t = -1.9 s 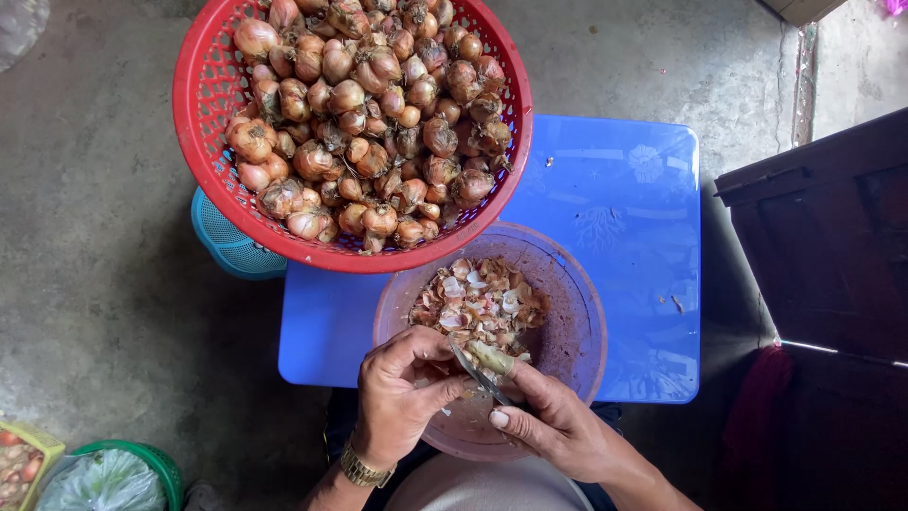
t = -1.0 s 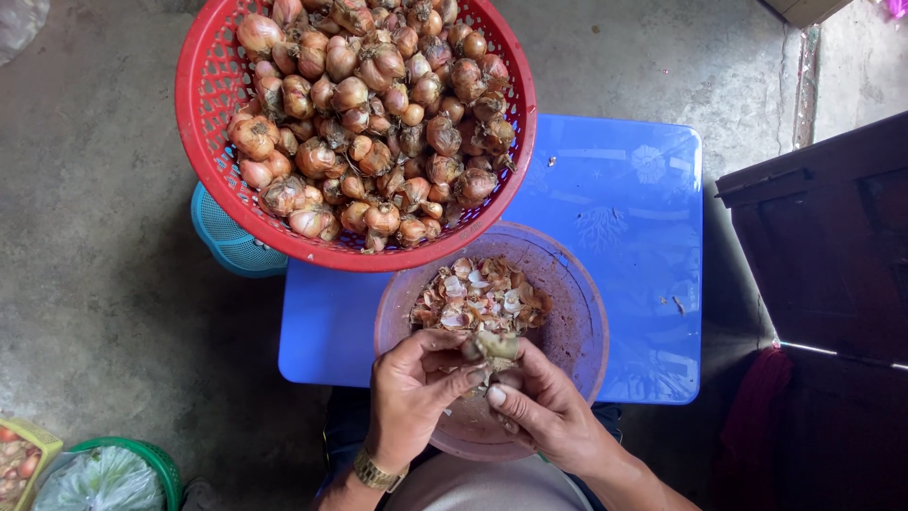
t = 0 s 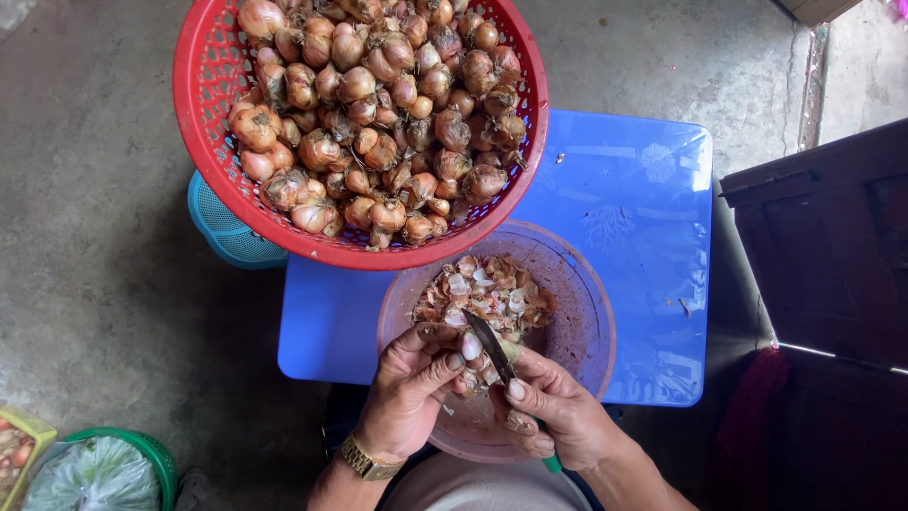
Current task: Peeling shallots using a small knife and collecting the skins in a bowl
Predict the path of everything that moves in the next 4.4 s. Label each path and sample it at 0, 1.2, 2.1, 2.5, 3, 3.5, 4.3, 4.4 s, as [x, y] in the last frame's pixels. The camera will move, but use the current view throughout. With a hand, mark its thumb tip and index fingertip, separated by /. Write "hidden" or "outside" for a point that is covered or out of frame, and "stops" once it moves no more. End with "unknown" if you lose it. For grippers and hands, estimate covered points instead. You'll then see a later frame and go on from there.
small knife with green handle: [509, 378] [523, 349] [486, 384] [482, 380] [465, 395] [465, 382] [504, 341] [501, 339]
small shallot: [471, 345] [463, 356] [451, 357] [455, 364] [432, 361] [437, 359] hidden hidden
left hand: [461, 361]/[457, 333] [470, 371]/[451, 354] [457, 370]/[440, 349] [454, 384]/[443, 363] [436, 380]/[421, 352] [437, 374]/[429, 353] [261, 252]/[264, 245] [232, 216]/[228, 215]
right hand: [510, 391]/[480, 347] [514, 361]/[512, 304] [488, 405]/[458, 341] [489, 399]/[461, 358] [466, 423]/[440, 351] [468, 399]/[442, 351] [503, 354]/[495, 309] [495, 355]/[483, 309]

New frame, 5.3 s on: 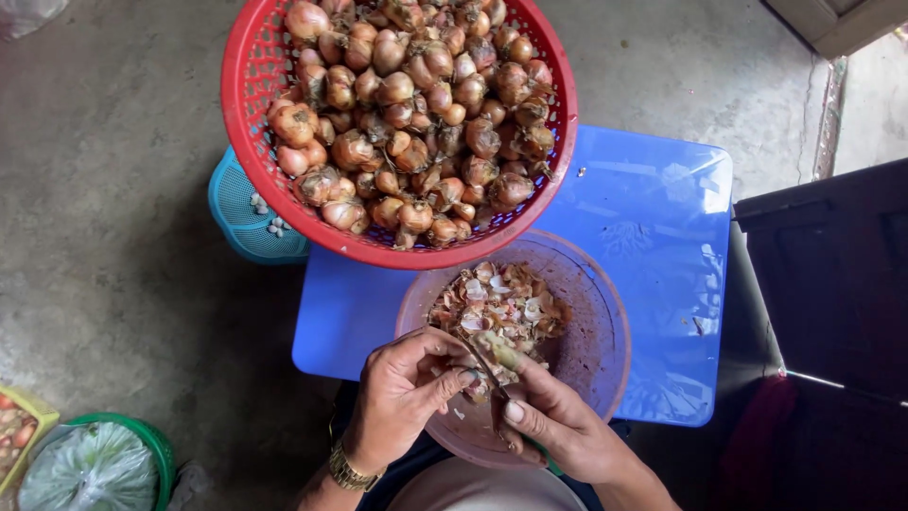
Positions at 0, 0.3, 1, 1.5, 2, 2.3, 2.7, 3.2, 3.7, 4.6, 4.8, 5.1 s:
small knife with green handle: [501, 392] [508, 388] [505, 389] [506, 398] [503, 389] [501, 382] [505, 380] [517, 365] [601, 346] [700, 355] [659, 348] [562, 368]
small shallot: [470, 362] [473, 359] [473, 363] [469, 365] [477, 364] [475, 359] [473, 360] [425, 338] hidden hidden hidden hidden
left hand: [477, 375]/[471, 361] [476, 373]/[470, 355] [474, 377]/[462, 351] [474, 378]/[455, 356] [483, 376]/[463, 355] [477, 371]/[470, 350] [472, 371]/[464, 350] [423, 348]/[412, 337] [249, 210]/[217, 188] [546, 334]/[550, 332] [563, 318]/[571, 309] [489, 348]/[492, 326]
right hand: [507, 408]/[482, 342] [509, 405]/[485, 340] [509, 408]/[479, 363] [506, 421]/[483, 349] [506, 412]/[484, 370] [501, 405]/[479, 358] [506, 402]/[489, 357] [518, 379]/[496, 336] [562, 345]/[558, 363] [649, 348]/[628, 326] [641, 370]/[661, 282] [562, 391]/[542, 321]

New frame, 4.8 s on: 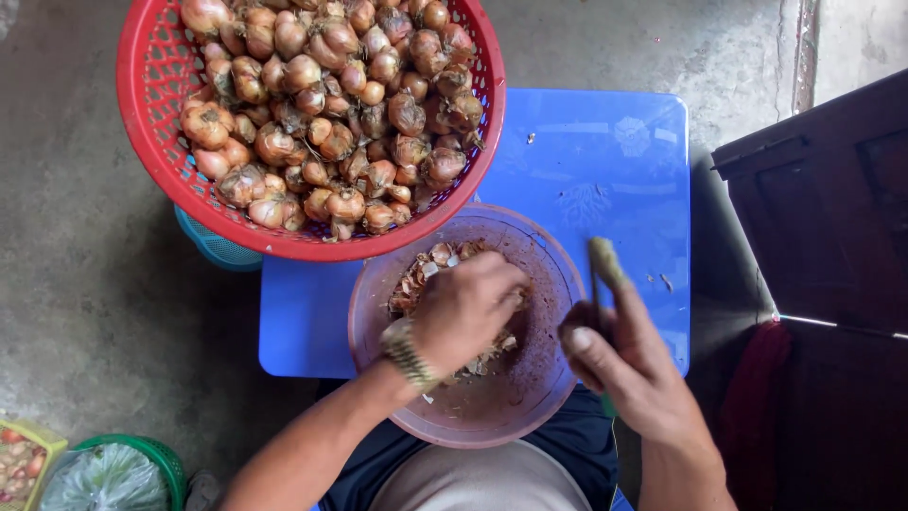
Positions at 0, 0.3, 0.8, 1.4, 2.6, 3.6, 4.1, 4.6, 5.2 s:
small knife with green handle: [597, 312] [508, 343] [469, 383] [463, 370] [463, 370] [470, 377] [476, 375] stops
small shallot: hidden [440, 320] [434, 344] [435, 355] [436, 355] [432, 343] stops
left hand: [518, 292]/[525, 281] [432, 332]/[433, 310] [430, 363]/[419, 339] [442, 363]/[431, 358] [442, 365]/[422, 359] [432, 358]/[423, 337] [433, 357]/[430, 339] [432, 357]/[425, 339] [424, 357]/[426, 324]
right hand: [579, 337]/[597, 243] [507, 367]/[487, 298] [465, 405]/[444, 337] [469, 391]/[444, 351] [459, 392]/[439, 345] [473, 396]/[444, 337] [478, 391]/[450, 339] [477, 394]/[445, 340] [473, 386]/[447, 331]

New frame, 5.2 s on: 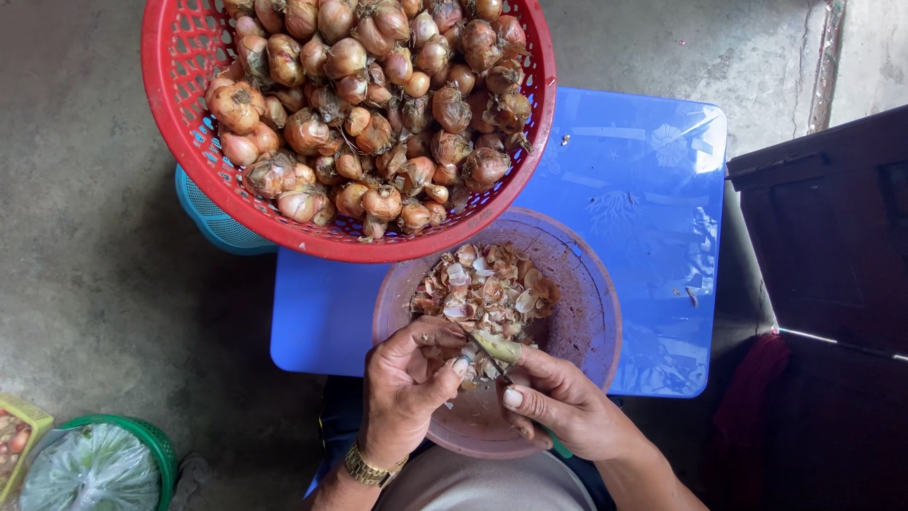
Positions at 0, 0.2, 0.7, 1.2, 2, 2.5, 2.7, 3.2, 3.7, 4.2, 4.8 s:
small knife with green handle: [508, 380] [507, 378] [503, 381] [505, 386] [506, 380] [507, 383] [505, 381] [517, 360] [548, 336] [501, 353] [534, 347]
left hand: [461, 367]/[460, 331] [463, 366]/[461, 332] [473, 368]/[458, 324] [469, 365]/[459, 339] [472, 371]/[458, 353] [470, 365]/[462, 337] [465, 362]/[454, 339] [457, 366]/[453, 349] [221, 237]/[214, 228] [312, 183]/[325, 172] [352, 143]/[346, 115]
right hand: [508, 398]/[479, 338] [510, 398]/[481, 341] [505, 403]/[474, 334] [507, 409]/[483, 335] [505, 401]/[481, 333] [504, 406]/[485, 326] [505, 403]/[479, 339] [514, 380]/[500, 319] [516, 351]/[503, 307] [465, 404]/[490, 274] [523, 400]/[504, 310]

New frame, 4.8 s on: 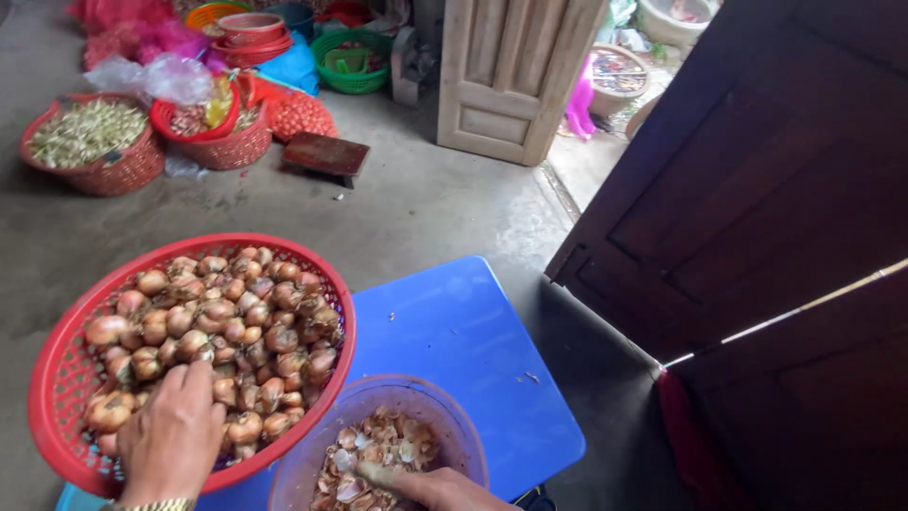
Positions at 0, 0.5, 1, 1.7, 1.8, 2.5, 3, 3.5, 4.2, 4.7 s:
small knife with green handle: [394, 477] [400, 451] [401, 467] [390, 487] [380, 497] outside outside outside [391, 508] outside
orange shallot: hidden hidden outside [317, 488] stops
left hand: [214, 407]/[202, 391] [270, 461]/[286, 463] outside outside outside outside outside outside outside outside
right hand: outside/[355, 461] [360, 490]/[370, 385] outside/[371, 427] outside/[372, 431] outside/[359, 442] outside outside outside outside/[377, 458] outside

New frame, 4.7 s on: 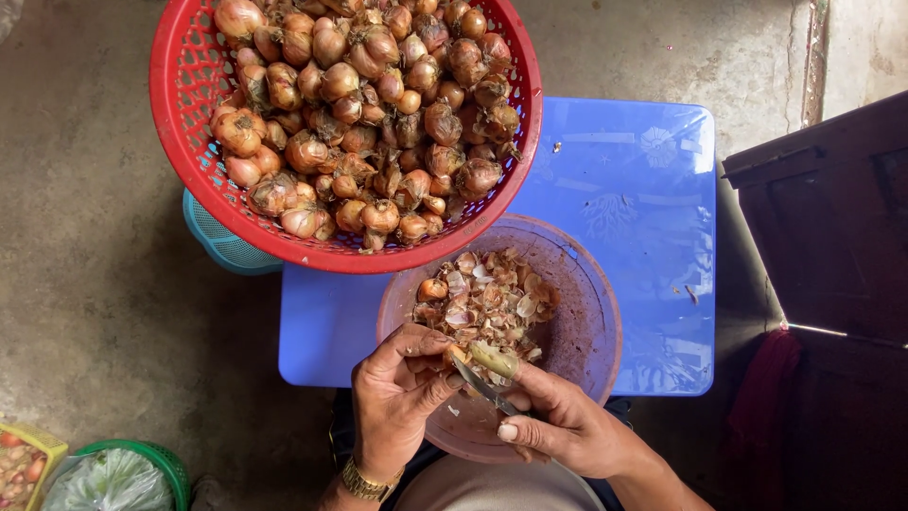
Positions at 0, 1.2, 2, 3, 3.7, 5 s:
small knife with green handle: [499, 402] [496, 390] [511, 382] [514, 371] [516, 372] [561, 343]
left hand: [461, 379]/[443, 348] [468, 381]/[452, 367] [468, 377]/[456, 340] [457, 365]/[466, 340] [464, 372]/[464, 344] [236, 268]/[244, 278]
right hand: [502, 427]/[473, 358] [495, 419]/[471, 350] [509, 409]/[488, 337] [512, 389]/[492, 336] [518, 393]/[495, 335] [527, 354]/[540, 374]

